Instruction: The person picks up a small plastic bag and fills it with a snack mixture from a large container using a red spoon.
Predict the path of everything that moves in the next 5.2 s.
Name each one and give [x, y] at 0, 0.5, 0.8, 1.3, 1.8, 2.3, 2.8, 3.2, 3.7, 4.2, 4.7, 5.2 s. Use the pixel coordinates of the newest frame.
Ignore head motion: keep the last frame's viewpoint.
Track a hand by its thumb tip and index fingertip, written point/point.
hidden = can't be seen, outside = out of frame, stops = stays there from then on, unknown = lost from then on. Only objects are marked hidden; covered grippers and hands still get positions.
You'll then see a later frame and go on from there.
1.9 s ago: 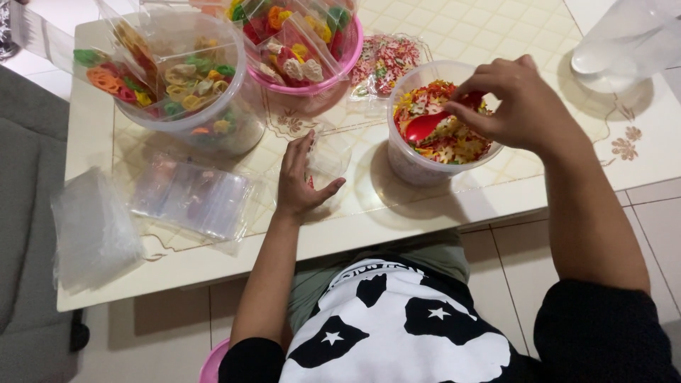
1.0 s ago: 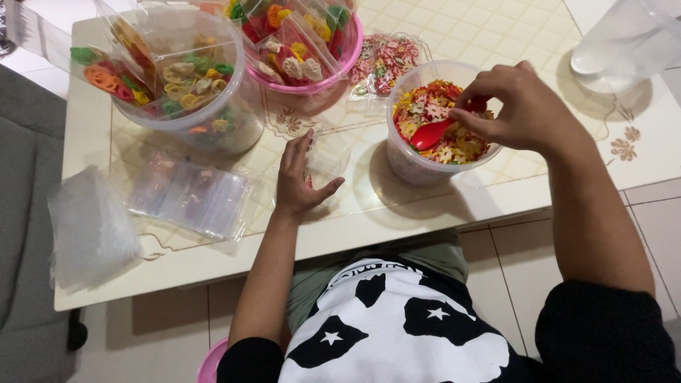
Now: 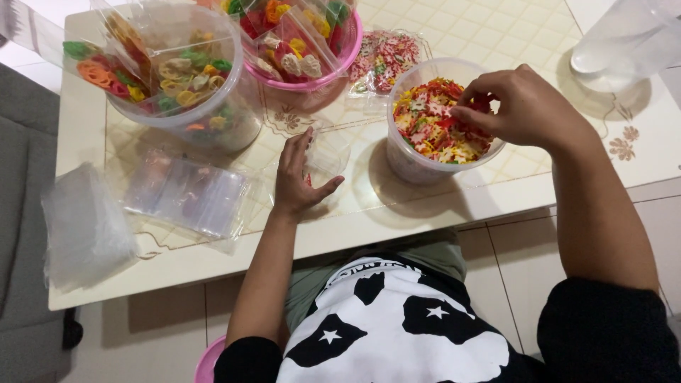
red plastic spoon: [460, 115] [459, 105] [461, 105] [455, 105] [445, 118] [446, 119] [388, 120] [448, 83] [447, 117] [452, 108] [458, 98] [383, 129]
small clear plastic bag: [321, 165] [321, 165] [322, 165] [322, 165] [321, 166] [321, 165] [337, 172] [330, 169] [330, 173] [329, 170] [329, 170] [344, 168]
left hand: [342, 177]/[312, 130] [343, 176]/[312, 130] [342, 177]/[312, 131] [342, 177]/[311, 130] [342, 177]/[311, 130] [342, 177]/[310, 130] [364, 187]/[330, 124] [356, 178]/[325, 122] [357, 183]/[328, 132] [356, 181]/[325, 131] [357, 181]/[324, 128] [372, 187]/[338, 122]
right hand: [456, 115]/[464, 112] [466, 97]/[475, 97] [469, 98]/[477, 97] [465, 96]/[475, 93] [449, 116]/[459, 111] [459, 109]/[464, 111] [397, 116]/[404, 107] [457, 76]/[475, 74] [454, 110]/[465, 109] [459, 103]/[465, 102] [467, 92]/[477, 93] [393, 121]/[400, 116]

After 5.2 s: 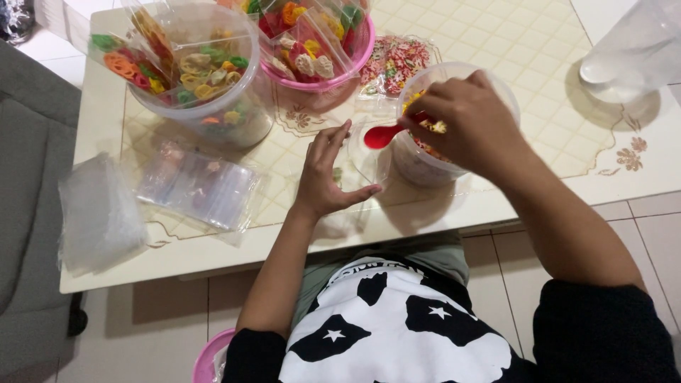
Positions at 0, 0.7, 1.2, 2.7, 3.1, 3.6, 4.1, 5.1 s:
red plastic spoon: [394, 131] [443, 117] [450, 108] [446, 108] [442, 113] [444, 117] [461, 106] [454, 116]
small clear plastic bag: [354, 168] [338, 170] stops
left hand: [381, 188]/[350, 123] [363, 183]/[334, 132] [363, 182]/[334, 132] [364, 179]/[334, 127] stops
right hand: [404, 124]/[412, 119] [448, 111]/[460, 109] [464, 102]/[470, 100] [454, 101]/[463, 99] [448, 108]/[456, 101] [453, 110]/[459, 106] [471, 98]/[482, 103] [462, 111]/[470, 106]

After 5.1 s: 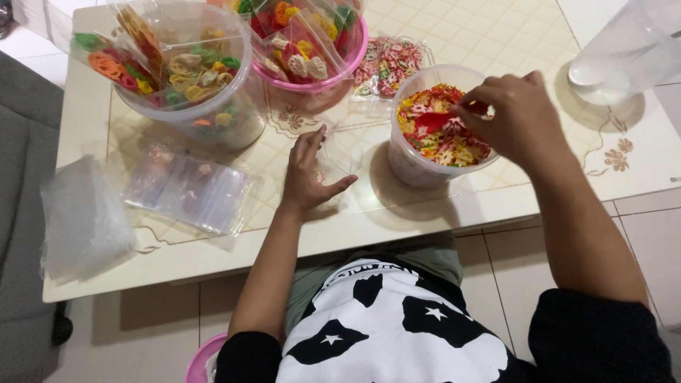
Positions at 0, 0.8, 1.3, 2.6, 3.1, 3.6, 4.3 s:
right hand: [453, 112]/[460, 107] [453, 114]/[458, 110] [445, 110]/[455, 110] [447, 117]/[455, 114] [448, 122]/[453, 115] [463, 108]/[470, 110] [445, 122]/[455, 120]

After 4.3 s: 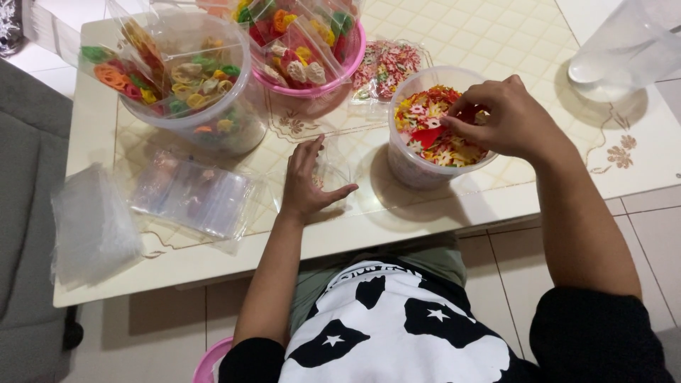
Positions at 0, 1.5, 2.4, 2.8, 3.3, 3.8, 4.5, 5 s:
red plastic spoon: [438, 131] [454, 124] [421, 100] [445, 98] [431, 122] [434, 115] [449, 106] [385, 145]
left hand: [356, 188]/[325, 136] [356, 191]/[326, 140] [366, 194]/[334, 133] [360, 190]/[329, 138] [361, 191]/[329, 138] [360, 190]/[329, 138] [359, 194]/[329, 138] [370, 198]/[337, 131]
right hand: [444, 125]/[454, 123] [462, 116]/[468, 116] [429, 93]/[445, 95] [454, 90]/[467, 90] [437, 112]/[449, 112] [443, 109]/[451, 107] [458, 99]/[469, 100] [394, 138]/[407, 134]

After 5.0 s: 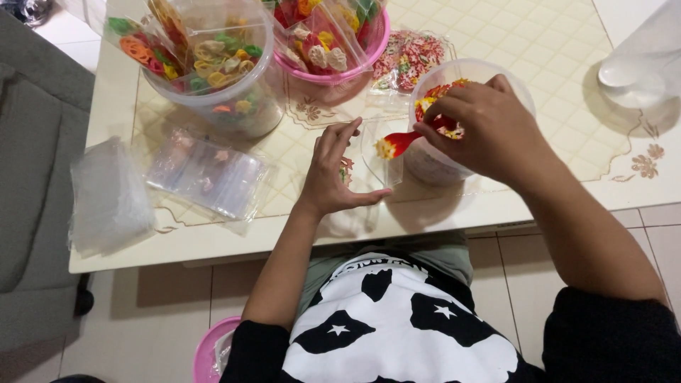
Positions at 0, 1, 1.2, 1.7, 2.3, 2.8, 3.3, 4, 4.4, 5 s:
red plastic spoon: [409, 138] [468, 123] [469, 116] [485, 104] [432, 122] [479, 89] [464, 110] [475, 101] [470, 105] [450, 103]
left hand: [388, 192]/[361, 121] [376, 184]/[348, 126] [375, 183]/[347, 126] [375, 181]/[345, 124] [391, 189]/[360, 117] [382, 180]/[352, 116] [377, 182]/[346, 127] [375, 179]/[344, 126] [385, 184]/[357, 123] [388, 183]/[361, 119]
right hand: [419, 132]/[433, 129] [473, 117]/[488, 119] [477, 109]/[487, 108] [493, 96]/[505, 99] [443, 118]/[455, 113] [489, 83]/[506, 85] [467, 104]/[480, 105] [485, 95]/[497, 99] [478, 99]/[489, 98] [460, 98]/[473, 94]

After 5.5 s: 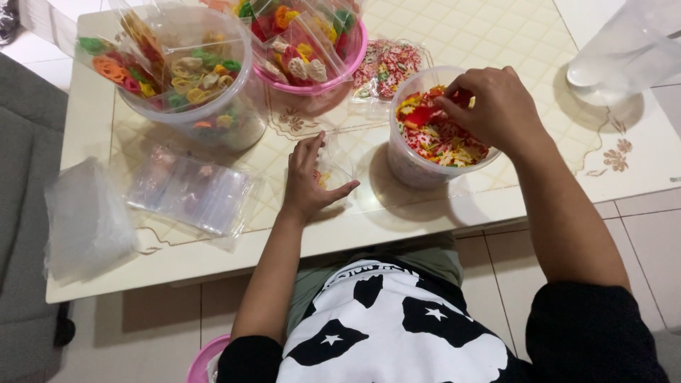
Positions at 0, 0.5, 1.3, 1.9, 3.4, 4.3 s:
red plastic spoon: [434, 110] [439, 107] [447, 101] [374, 152] [432, 113] [429, 123]
left hand: [356, 184]/[325, 134] [355, 184]/[323, 134] [355, 185]/[324, 134] [371, 194]/[338, 132] [350, 175]/[315, 125] [349, 176]/[314, 127]
right hand: [437, 100]/[452, 102] [446, 101]/[455, 99] [453, 96]/[465, 98] [381, 144]/[395, 142] [442, 103]/[450, 105] [440, 114]/[448, 114]

